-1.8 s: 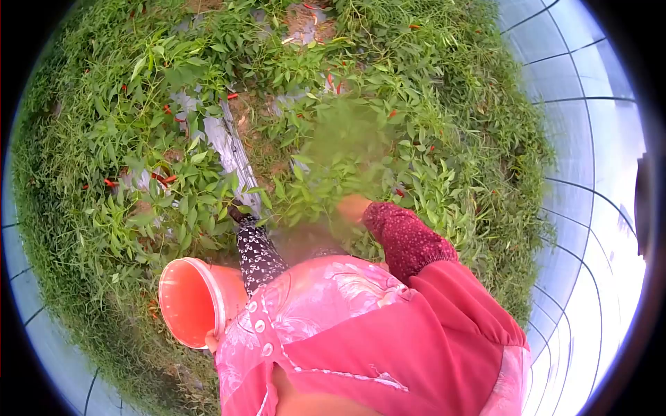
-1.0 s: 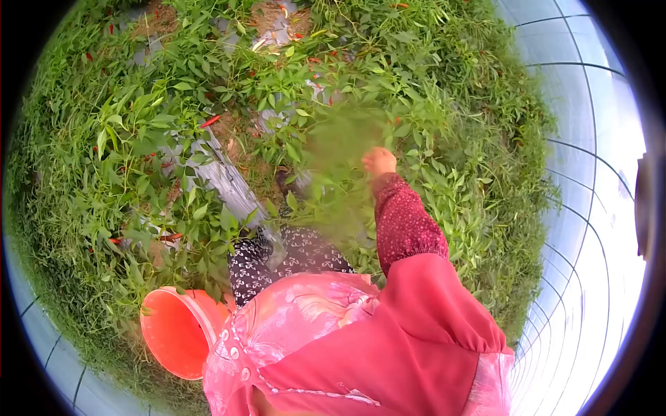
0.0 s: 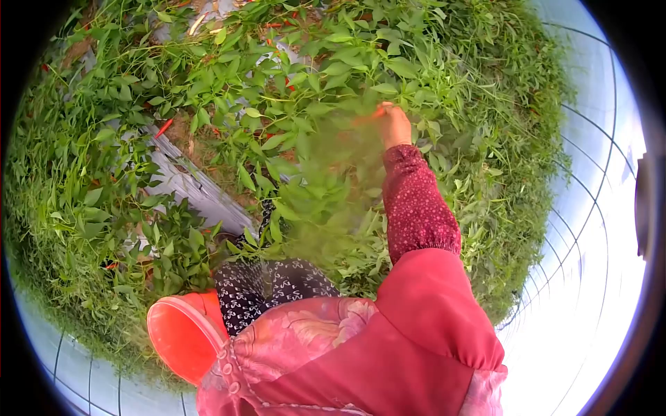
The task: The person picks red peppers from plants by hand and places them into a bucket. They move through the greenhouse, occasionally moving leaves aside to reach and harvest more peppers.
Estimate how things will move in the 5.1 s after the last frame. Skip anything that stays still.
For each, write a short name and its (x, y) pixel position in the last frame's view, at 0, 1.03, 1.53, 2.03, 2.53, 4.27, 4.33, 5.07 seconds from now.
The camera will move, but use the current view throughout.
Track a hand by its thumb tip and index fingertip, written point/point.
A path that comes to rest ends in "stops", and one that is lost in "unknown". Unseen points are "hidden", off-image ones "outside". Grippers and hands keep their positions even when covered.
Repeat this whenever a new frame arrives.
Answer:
orange plastic bucket: hidden hidden hidden hidden (203, 334) (190, 338) (183, 335) (156, 333)
pair of red peppers: (368, 118) (279, 110) (277, 100) (268, 83) (192, 104) (176, 192) (171, 195) hidden
right hand: (392, 107)/(387, 103) (275, 84)/(274, 87) (265, 68)/(270, 72) (270, 60)/(274, 61) (183, 90)/(181, 95) (186, 212)/(186, 195) (182, 217)/(182, 200) unknown

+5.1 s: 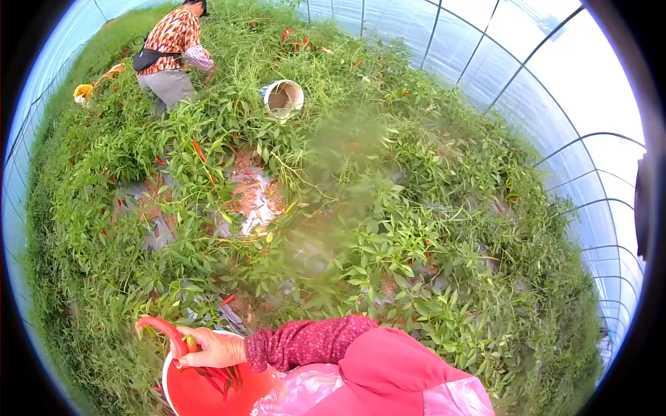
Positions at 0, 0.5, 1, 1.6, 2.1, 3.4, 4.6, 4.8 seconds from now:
orange plastic bucket: (210, 406) (194, 386) (174, 412) (120, 411) (124, 411) (96, 375) (48, 279) (59, 275)

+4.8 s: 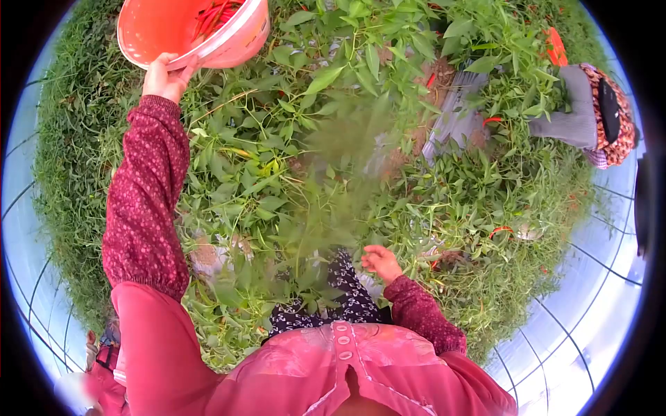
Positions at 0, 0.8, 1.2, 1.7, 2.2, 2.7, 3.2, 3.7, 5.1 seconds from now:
orange plastic bucket: (194, 29) hidden hidden hidden hidden (264, 69) (264, 69) (264, 69) (258, 22)
long red pepper: hidden hidden hidden hidden hidden (222, 182) (241, 144) (310, 197) hidden
left hand: (175, 55)/(179, 54) (276, 208)/(278, 200) (253, 195)/(253, 192) (260, 204)/(263, 194) (256, 199)/(260, 191) (247, 196)/(251, 189) (290, 165)/(291, 156) (341, 216)/(353, 205) (240, 49)/(239, 63)
right hand: (369, 256)/(365, 250) (340, 247)/(335, 243) (338, 254)/(333, 250) (343, 257)/(339, 253) (345, 258)/(341, 254) (348, 254)/(343, 251) (352, 246)/(347, 242) (341, 270)/(336, 266) (360, 278)/(355, 275)

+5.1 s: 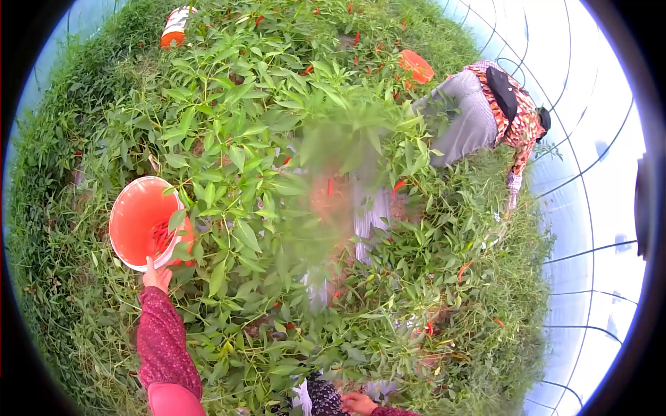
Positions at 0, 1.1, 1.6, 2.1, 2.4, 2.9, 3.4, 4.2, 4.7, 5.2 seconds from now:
orange plastic bucket: (151, 224) (153, 220) (160, 252) (337, 358) (425, 379) (412, 377) (429, 370) (531, 320) (532, 315) (547, 288)
left hand: (146, 256)/(154, 264) (130, 259)/(130, 258) (88, 277)/(87, 257) unknown
right hand: (344, 399)/(340, 399) (368, 409)/(365, 406) outside unknown

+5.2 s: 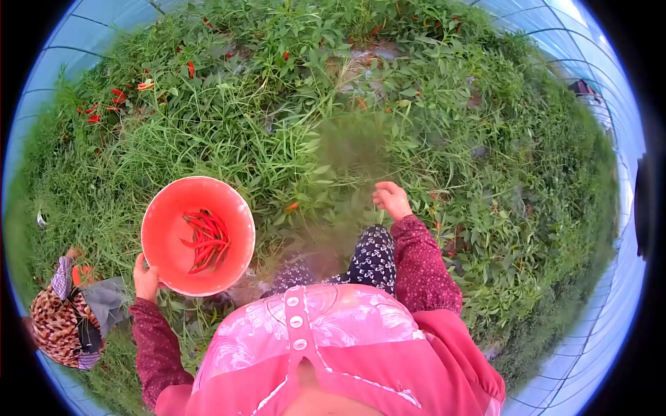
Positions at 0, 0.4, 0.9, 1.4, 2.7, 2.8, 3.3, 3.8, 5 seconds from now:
orange plastic bucket: (198, 236) (194, 203) (230, 182) (251, 113) (213, 77) (217, 65) (220, 73) (185, 67) (164, 61)
left hand: (157, 266)/(145, 252) (154, 235)/(146, 224) (192, 205)/(185, 199) (218, 133)/(206, 135) (173, 106)/(174, 109) (184, 92)/(185, 95) (187, 98)/(188, 102) (163, 93)/(162, 101) (146, 76)/(150, 82)
right hand: (381, 193)/(378, 188) (410, 208)/(407, 206) (368, 116)/(364, 116) (399, 108)/(397, 111) (374, 41)/(371, 43) (362, 35)/(358, 36) (318, 23)/(314, 20) (292, 28)/(296, 30) (262, 5)/(266, 9)

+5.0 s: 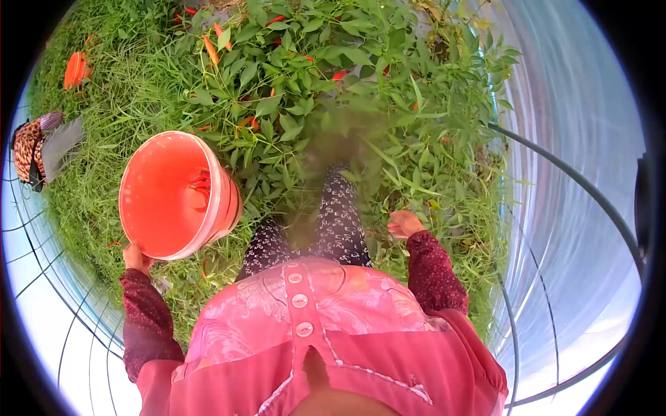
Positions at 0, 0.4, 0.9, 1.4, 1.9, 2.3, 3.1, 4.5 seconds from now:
orange plastic bucket: (179, 196) (144, 195) (131, 206) (102, 100) outside outside (224, 3) (224, 3)
red pepper: (339, 76) (339, 76) (339, 76) (339, 76) (339, 76) (339, 76) (347, 98) (368, 172)
red pepper: (254, 124) (254, 124) (254, 124) (254, 124) (254, 124) (254, 124) (260, 119) (313, 116)
left hand: (141, 243)/(145, 240) (117, 262)/(124, 256) (106, 262)/(111, 254) (53, 149)/(59, 144) (149, 1)/(153, 3) (217, 15)/(215, 14) (295, 97)/(299, 93) (317, 124)/(321, 118)
right hand: (394, 215)/(391, 215) (412, 156)/(408, 152) (416, 160)/(412, 155) (393, 156)/(391, 153) (330, 150)/(328, 149) (334, 156)/(331, 155) (337, 78)/(347, 78) (344, 110)/(341, 98)

